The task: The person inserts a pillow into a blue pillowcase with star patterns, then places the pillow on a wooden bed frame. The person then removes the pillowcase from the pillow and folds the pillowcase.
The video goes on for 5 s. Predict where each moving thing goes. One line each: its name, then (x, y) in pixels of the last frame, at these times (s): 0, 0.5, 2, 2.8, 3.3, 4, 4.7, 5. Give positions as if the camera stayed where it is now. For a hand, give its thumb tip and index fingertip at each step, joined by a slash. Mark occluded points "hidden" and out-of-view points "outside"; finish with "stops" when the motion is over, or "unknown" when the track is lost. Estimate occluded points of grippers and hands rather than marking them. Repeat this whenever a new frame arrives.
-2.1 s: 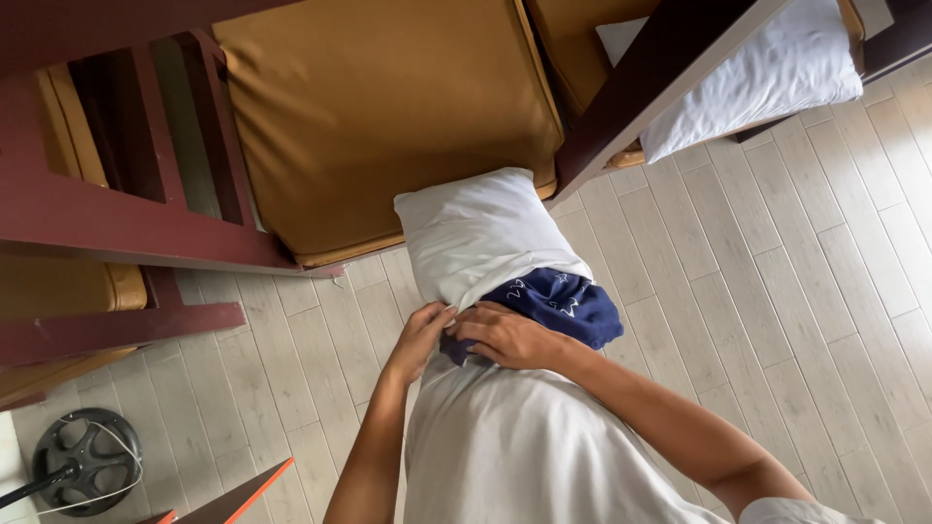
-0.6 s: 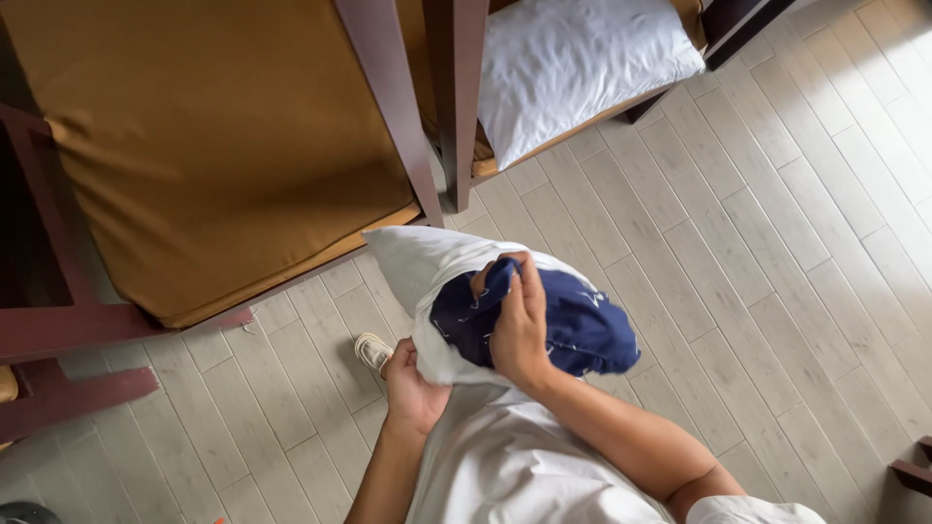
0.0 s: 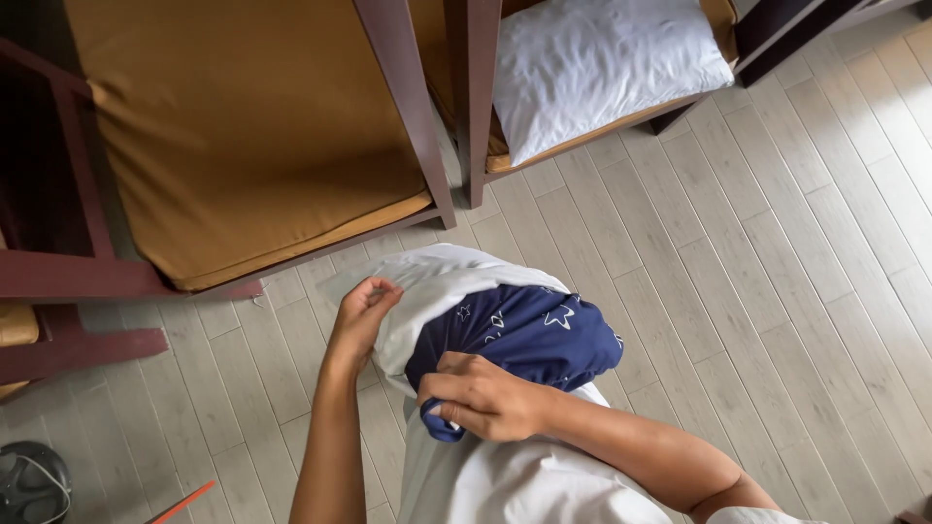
navy star-patterned pillow: (517, 338) (502, 318) (594, 370) (582, 371) (554, 355) (519, 362) (505, 327) (501, 318)
white pillowcase: (430, 288) (381, 333) (513, 278) (538, 278) (472, 290) (495, 271) (410, 320) (419, 280)
left hand: (399, 292)/(399, 294) (460, 377)/(440, 349) (494, 313)/(502, 315) (536, 321)/(532, 290) (446, 293)/(463, 292) (520, 238)/(515, 235) (392, 361)/(404, 360) (417, 336)/(439, 324)
right hand: (435, 413)/(427, 410) (449, 371)/(442, 371) (611, 342)/(579, 327) (505, 447)/(490, 407) (572, 329)/(553, 318) (461, 508)/(423, 502) (503, 307)/(493, 295) (478, 302)/(489, 293)

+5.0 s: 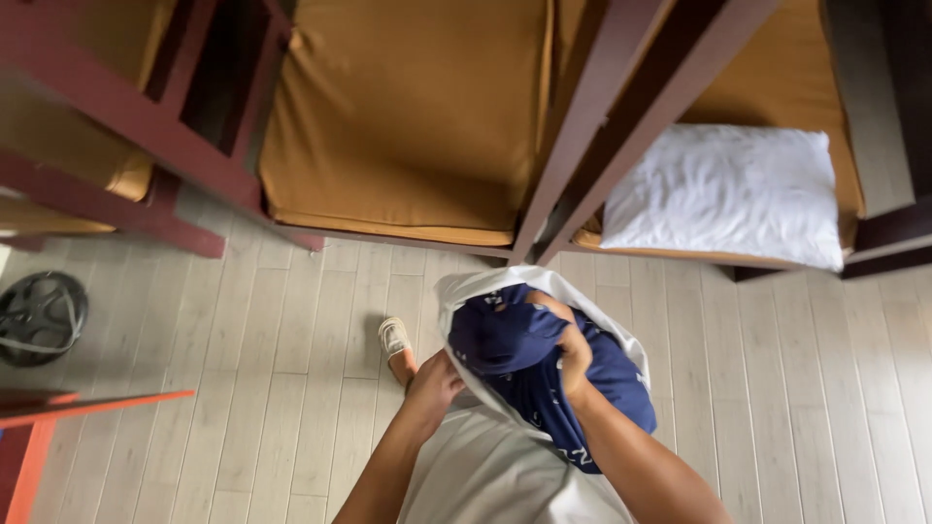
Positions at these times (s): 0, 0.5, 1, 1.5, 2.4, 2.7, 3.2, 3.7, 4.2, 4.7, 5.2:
navy star-patterned pillow: (542, 364) (557, 376) (515, 406) (490, 401) (579, 364) (604, 437) (577, 452) (608, 424) (553, 427) (528, 417) (532, 415)
white pillowcase: (473, 298) (429, 284) (496, 302) (447, 307) (489, 276) (518, 290) (528, 308) (496, 297) (508, 299) (497, 289) (475, 301)
left hand: (451, 347)/(473, 345) (401, 309)/(413, 306) (484, 320)/(476, 282) (453, 334)/(445, 316) (452, 308)/(472, 297) (476, 326)/(492, 331) (463, 322)/(478, 317) (466, 297)/(470, 293) (443, 255)/(446, 260) (492, 267)/(491, 271) (428, 305)/(415, 307)
right hand: (527, 340)/(539, 337) (576, 388)/(572, 382) (490, 515)/(470, 481) (618, 437)/(628, 364) (559, 244)/(563, 264) (575, 373)/(536, 339) (539, 477)/(505, 421) (616, 364)/(573, 353) (480, 505)/(495, 481) outside/(453, 511) outside/(476, 502)

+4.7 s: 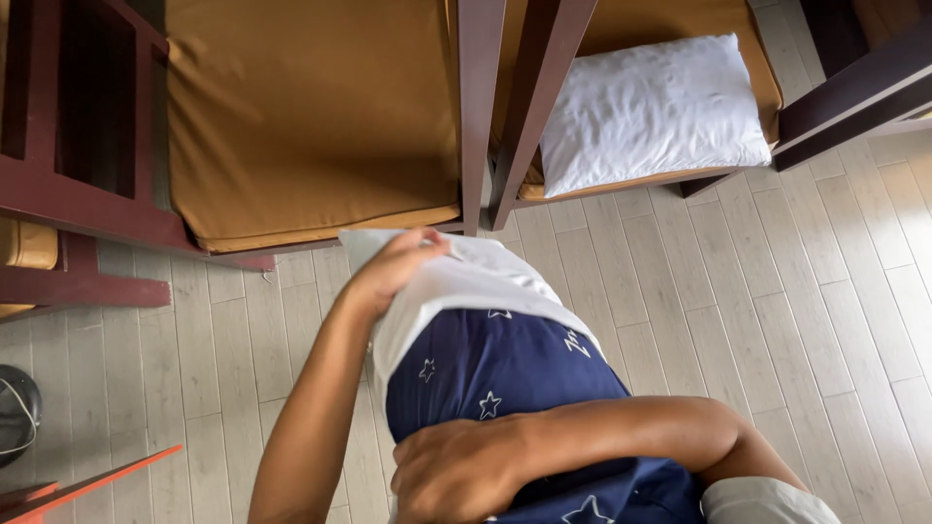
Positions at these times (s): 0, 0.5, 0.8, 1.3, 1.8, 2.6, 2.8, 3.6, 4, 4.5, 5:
navy star-patterned pillow: (507, 400) (507, 399) (510, 386) (504, 318) (508, 335) (582, 329) (572, 331) (555, 308) (552, 349) (584, 285) (591, 299)
white pillowcase: (459, 277) (441, 292) (438, 290) (363, 297) (366, 273) (422, 296) (402, 316) (401, 355) (405, 341) (418, 234) (415, 297)
left hand: (449, 256)/(450, 259) (393, 305)/(382, 309) (458, 331)/(444, 289) (409, 288)/(406, 294) (418, 330)/(402, 323) (418, 305)/(405, 313) (460, 302)/(432, 300) (468, 350)/(481, 330) (393, 373)/(407, 359) (380, 277)/(379, 272) (384, 252)/(364, 247)
right hand: outside/(446, 508) (476, 522)/(465, 496) (438, 517)/(420, 498) (535, 219)/(543, 226) (479, 276)/(485, 259) (506, 376)/(478, 348) (488, 404)/(461, 389) (523, 248)/(528, 228) (516, 262)/(533, 270) (546, 276)/(563, 223) (547, 362)/(526, 321)

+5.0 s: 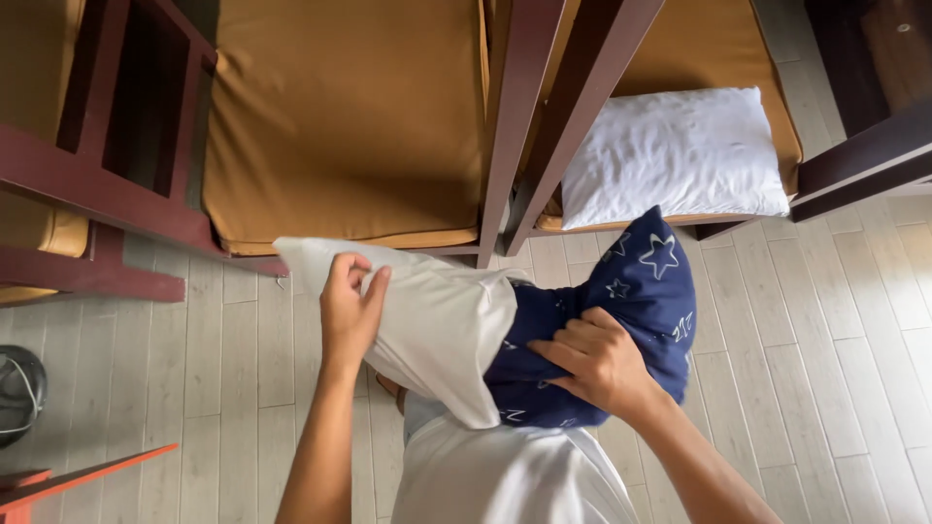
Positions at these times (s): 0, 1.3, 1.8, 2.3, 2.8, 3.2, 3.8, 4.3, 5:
navy star-patterned pillow: (597, 335) (585, 366) (586, 349) (609, 363) (588, 366) (583, 354) (547, 337) (587, 319) (573, 324)
white pillowcase: (422, 320) (400, 327) (405, 318) (439, 287) (403, 365) (407, 312) (386, 292) (416, 317) (390, 359)
left hand: (395, 274)/(376, 268) (448, 429)/(467, 390) (385, 261)/(383, 252) (446, 271)/(435, 255) (441, 321)/(410, 329) (440, 335)/(455, 318) (357, 330)/(356, 327) (411, 331)/(405, 330) (409, 309)/(388, 320)
right hand: (549, 395)/(531, 352) (532, 249)/(536, 252) (508, 327)/(536, 297) (491, 417)/(524, 395) (524, 450)/(525, 418) (562, 311)/(561, 299) (527, 266)/(531, 273) (507, 355)/(528, 336) (482, 420)/(493, 403)

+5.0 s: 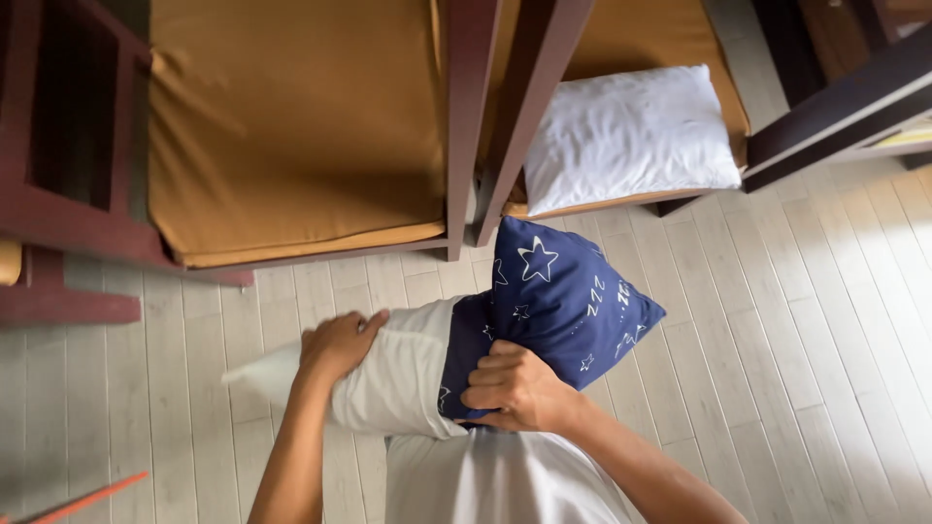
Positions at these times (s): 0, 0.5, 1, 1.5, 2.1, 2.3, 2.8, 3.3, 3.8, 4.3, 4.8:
navy star-patterned pillow: (546, 317) (579, 353) (545, 377) (546, 414) outside outside outside (789, 494) (699, 430) (887, 366) (919, 325)
white pillowcase: (371, 371) (407, 335) (395, 286) (439, 277) (565, 327) (554, 364) (623, 349) (723, 310) (851, 265) (834, 224) (805, 191)
left hand: (385, 319)/(365, 332) (407, 322)/(425, 315) (382, 373)/(392, 364) (410, 264)/(405, 267) (562, 303)/(557, 277) (576, 334)/(564, 315) (625, 278)/(628, 291) (740, 253)/(738, 248) (806, 241)/(815, 230) (784, 209)/(756, 211) (815, 178)/(788, 166)
right hand: (466, 424)/(475, 405) (544, 293)/(543, 289) (543, 263)/(535, 269) (560, 334)/(570, 336) (531, 447)/(565, 458) (539, 466)/(568, 474) (622, 493)/(652, 487) (696, 455)/(719, 443) (789, 324)/(751, 319) outside/(908, 289) (852, 264)/(862, 250)

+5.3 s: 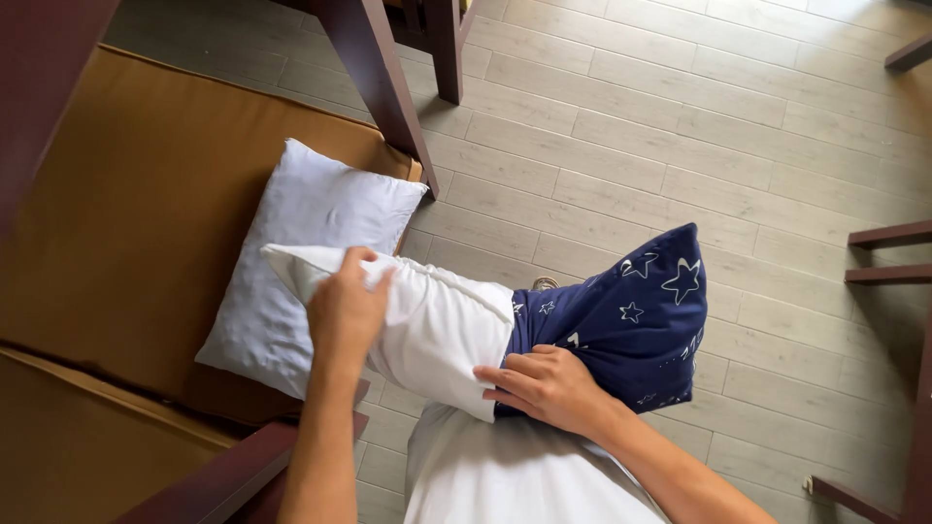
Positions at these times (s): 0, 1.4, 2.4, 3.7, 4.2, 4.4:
navy star-patterned pillow: (612, 332) (571, 353) (631, 347) (598, 308) (585, 302) (577, 295)
white pillowcase: (408, 323) (421, 322) (446, 298) (394, 344) (396, 332) (404, 334)
left hand: (391, 275)/(367, 261) (375, 438)/(378, 438) (385, 276)/(378, 280) (354, 310)/(326, 305) (357, 300)/(335, 280) (362, 291)/(347, 284)
right hand: (490, 393)/(481, 368) (492, 239)/(489, 245) (522, 374)/(548, 369) (497, 355)/(502, 347) (498, 326)/(494, 332) (506, 308)/(503, 316)

